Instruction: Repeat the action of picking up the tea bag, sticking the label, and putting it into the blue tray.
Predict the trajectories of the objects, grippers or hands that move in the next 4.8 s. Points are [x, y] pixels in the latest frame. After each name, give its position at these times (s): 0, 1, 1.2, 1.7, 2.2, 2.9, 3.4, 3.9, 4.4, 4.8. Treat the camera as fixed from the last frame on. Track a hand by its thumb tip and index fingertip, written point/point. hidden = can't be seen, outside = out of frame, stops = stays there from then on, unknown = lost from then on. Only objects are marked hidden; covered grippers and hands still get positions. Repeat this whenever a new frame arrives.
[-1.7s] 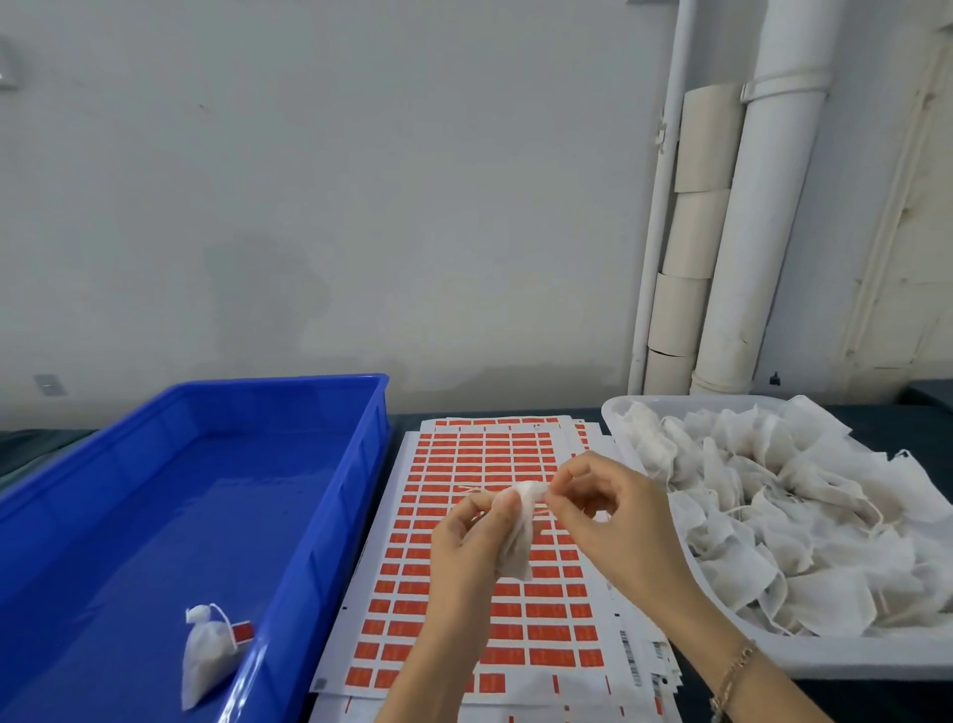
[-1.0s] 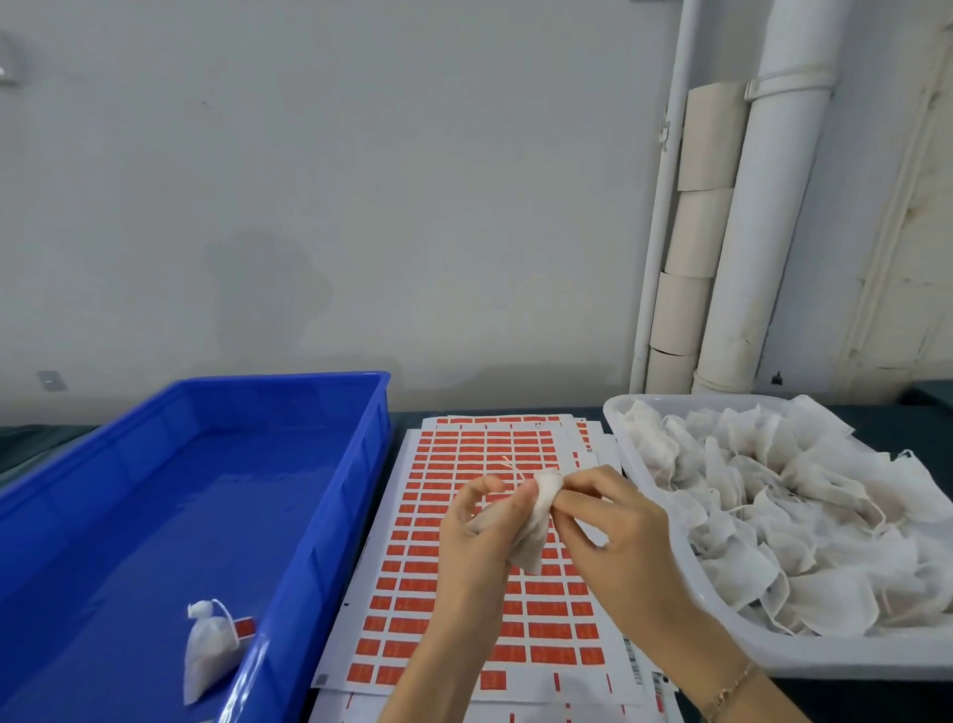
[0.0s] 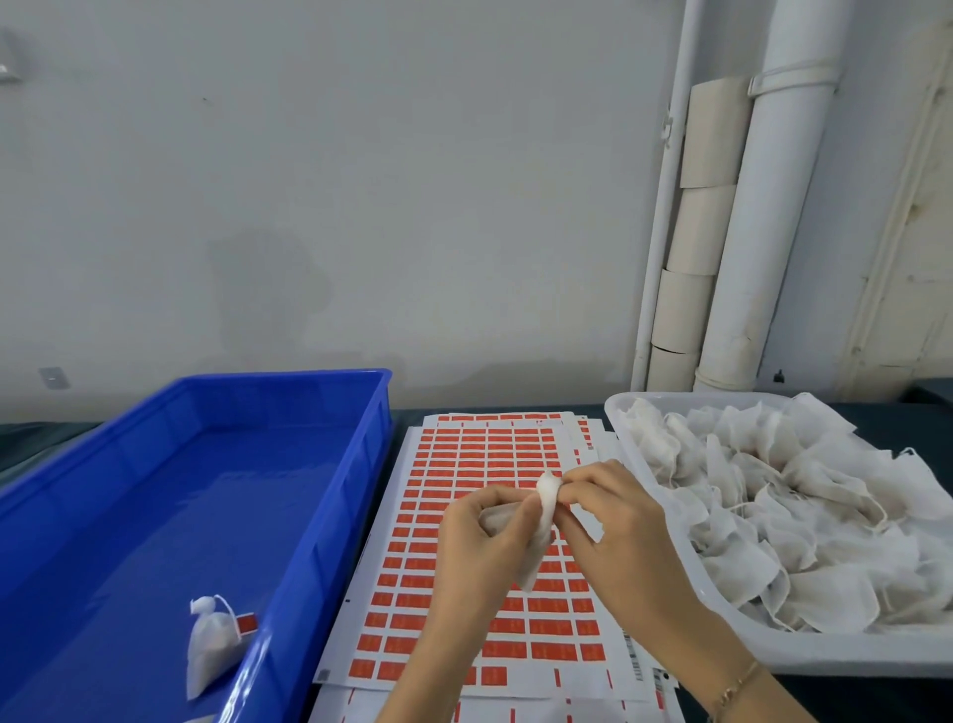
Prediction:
white drawstring tea bag: [533, 529] [485, 510] [448, 581] [429, 645] stops
left hand: [540, 492]/[530, 496] [513, 475]/[504, 469] [475, 552]/[477, 561] [443, 613]/[448, 621] stops
right hand: [549, 524]/[553, 493] [545, 475]/[549, 472] [518, 575]/[526, 578] [492, 688]/[477, 671] [499, 685]/[486, 679] [502, 679]/[487, 664] [511, 703]/[503, 696] [495, 671]/[485, 665] [496, 684]/[486, 682] [496, 682]/[490, 686]

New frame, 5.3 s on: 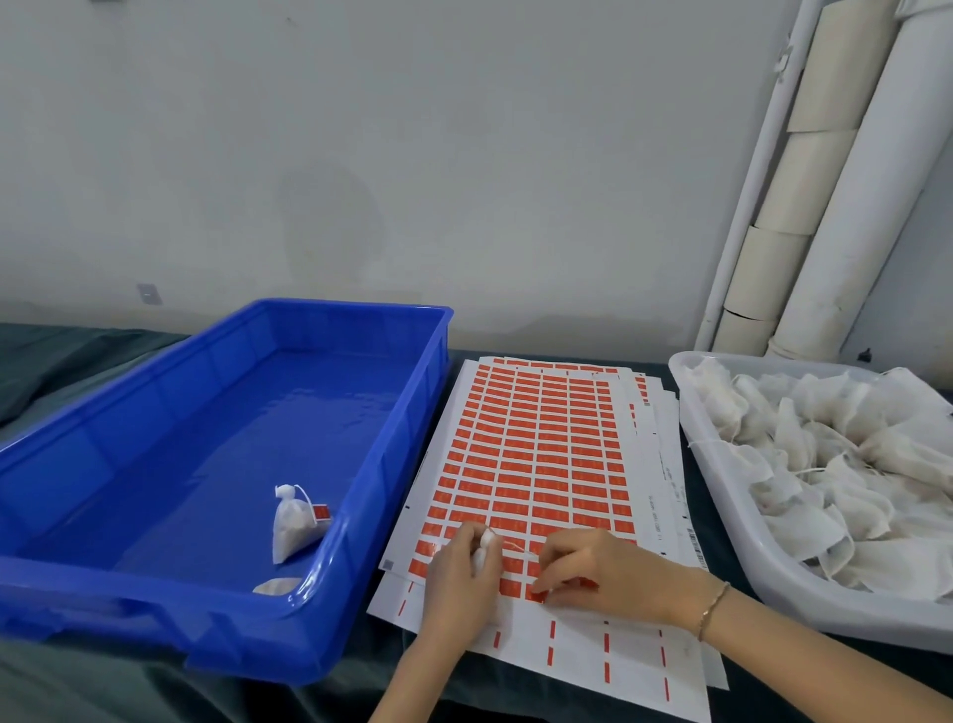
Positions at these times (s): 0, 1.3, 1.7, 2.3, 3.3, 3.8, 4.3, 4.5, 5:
white drawstring tea bag: [481, 555] [480, 555] [479, 555] [481, 556] [482, 556] [480, 553] [505, 553] [518, 542] [537, 528]
red sticker label: [535, 593] [535, 593] [535, 593] [535, 593] [535, 593] [521, 542] [592, 464] [600, 449] [592, 471]
left hand: [495, 529]/[497, 534] [497, 529]/[497, 530] [498, 530]/[498, 535] [497, 530]/[497, 529] [499, 531]/[499, 531] [499, 528]/[499, 530] [533, 487]/[528, 486] [563, 477]/[560, 477] [596, 453]/[589, 458]
right hand: [543, 592]/[526, 583] [545, 586]/[534, 581] [549, 580]/[533, 572] [539, 593]/[527, 591] [530, 584]/[527, 588] [519, 528]/[516, 525] [603, 443]/[605, 426] [612, 419]/[617, 395] [594, 430]/[597, 404]

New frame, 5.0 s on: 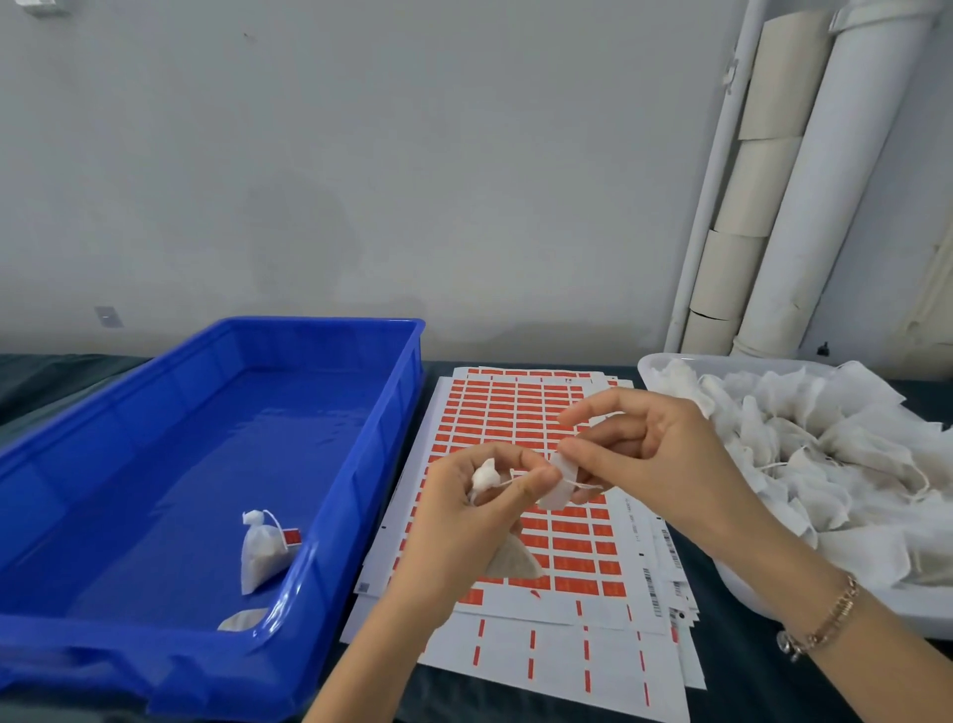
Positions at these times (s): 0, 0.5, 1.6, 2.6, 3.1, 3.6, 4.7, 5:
white drawstring tea bag: [505, 544] [502, 549] [506, 559] [493, 563] [502, 566] [404, 537] [309, 498] [309, 498]
red sticker label: [560, 482] [564, 482] [562, 474] [554, 481] [545, 483] [479, 471] [308, 515] [308, 515]
left hand: [561, 465]/[554, 470] [552, 471]/[543, 474] [555, 472]/[550, 475] [543, 484]/[536, 489] [545, 478]/[536, 479] [413, 474]/[422, 466] [354, 415]/[366, 397] [636, 385]/[638, 376]
right hand: [559, 441]/[561, 414] [566, 441]/[563, 415] [566, 472]/[550, 456] [568, 490]/[550, 466] [556, 475]/[550, 456] [473, 456]/[465, 442] [347, 435]/[334, 397] [618, 408]/[611, 387]

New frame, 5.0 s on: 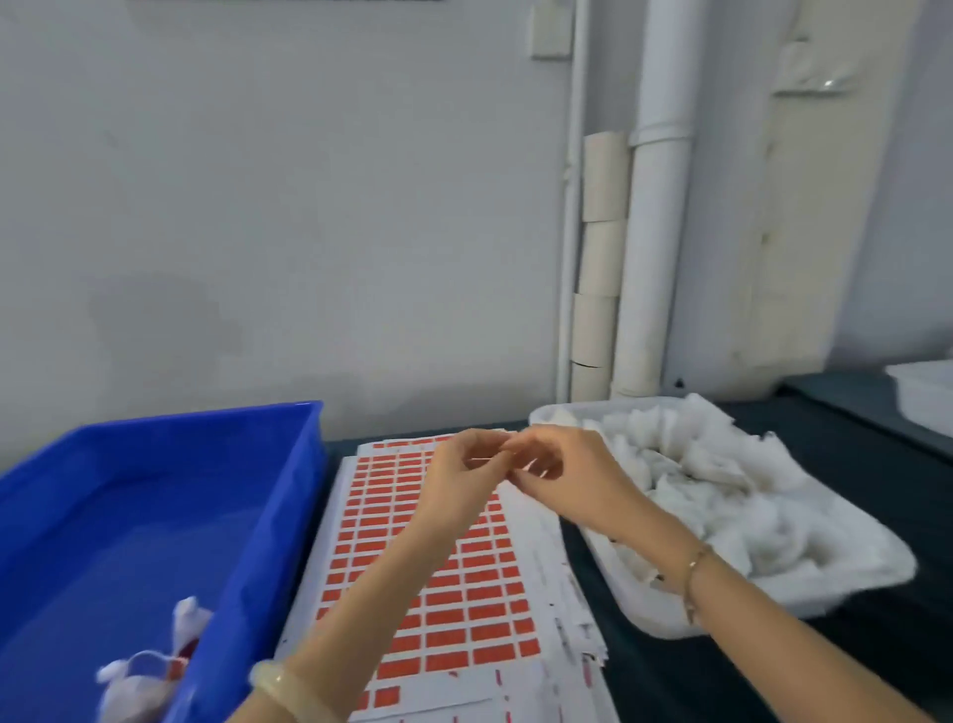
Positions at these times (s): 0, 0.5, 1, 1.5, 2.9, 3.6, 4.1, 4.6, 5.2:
white drawstring tea bag: hidden [670, 487] [667, 454] [517, 457] [458, 573] [426, 529] [437, 553] [444, 566] [451, 569]
left hand: [518, 445]/[520, 437] [653, 488]/[658, 468] [664, 439]/[656, 444] [517, 429]/[512, 430] [464, 504]/[476, 524] [447, 509]/[462, 508] [438, 511]/[459, 521] [440, 526]/[451, 531] [449, 533]/[460, 535]
right hand: [506, 469]/[497, 451] [670, 491]/[681, 504] [669, 435]/[669, 438] [533, 429]/[533, 417] [473, 442]/[476, 439] [441, 519]/[441, 520] [451, 519]/[444, 513] [453, 536]/[463, 522] [459, 548]/[451, 535]

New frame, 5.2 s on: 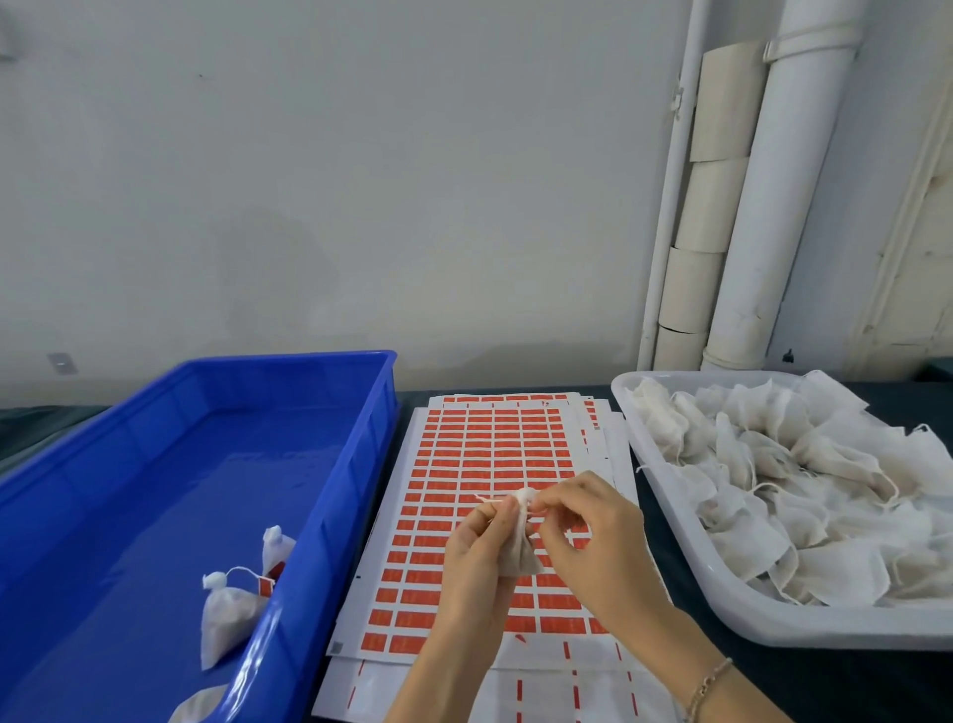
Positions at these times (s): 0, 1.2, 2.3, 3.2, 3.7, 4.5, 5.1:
white drawstring tea bag: [520, 538] [520, 534] [528, 545] [473, 541] [412, 638] [408, 666] [413, 666]
left hand: [519, 500]/[530, 504] [520, 493]/[525, 494] [529, 495]/[535, 484] [488, 504]/[495, 523] [414, 580]/[420, 594] [418, 601]/[421, 609] [423, 603]/[422, 610]
right hand: [529, 518]/[522, 503] [533, 520]/[524, 496] [541, 482]/[544, 474] [541, 491]/[542, 488] [495, 642]/[483, 636] [454, 645]/[436, 647] [455, 658]/[441, 658]

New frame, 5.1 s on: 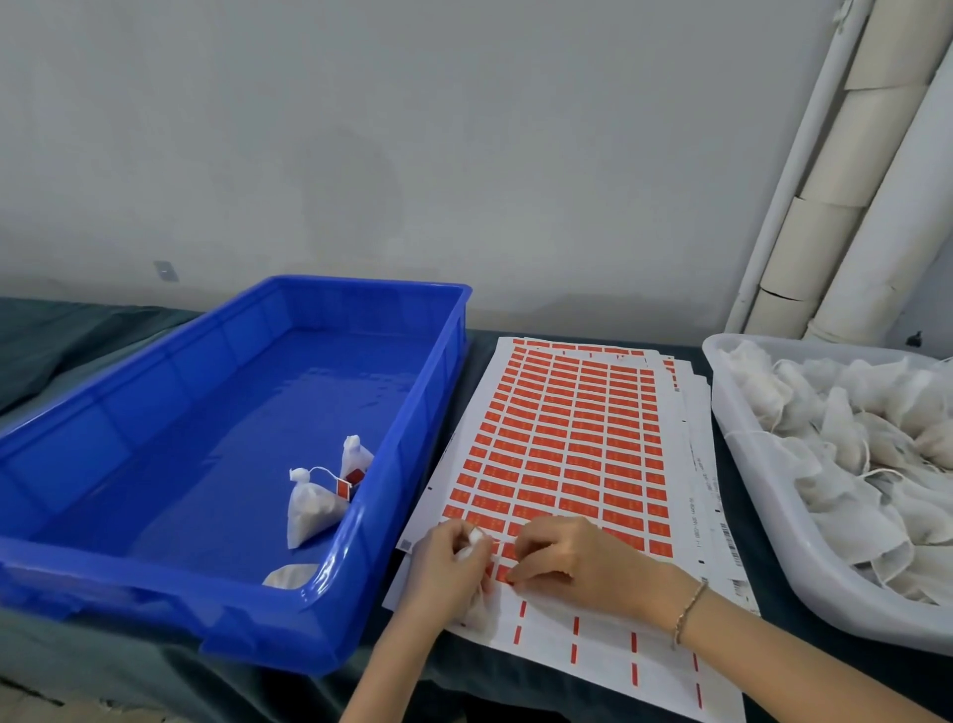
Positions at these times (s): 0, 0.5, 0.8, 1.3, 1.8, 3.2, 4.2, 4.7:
right hand: [516, 582]/[502, 580] [513, 577]/[495, 571] [521, 580]/[505, 581] [526, 592]/[506, 582] [503, 568]/[497, 562] [513, 559]/[505, 555] [511, 563]/[496, 566] [512, 572]/[499, 574]

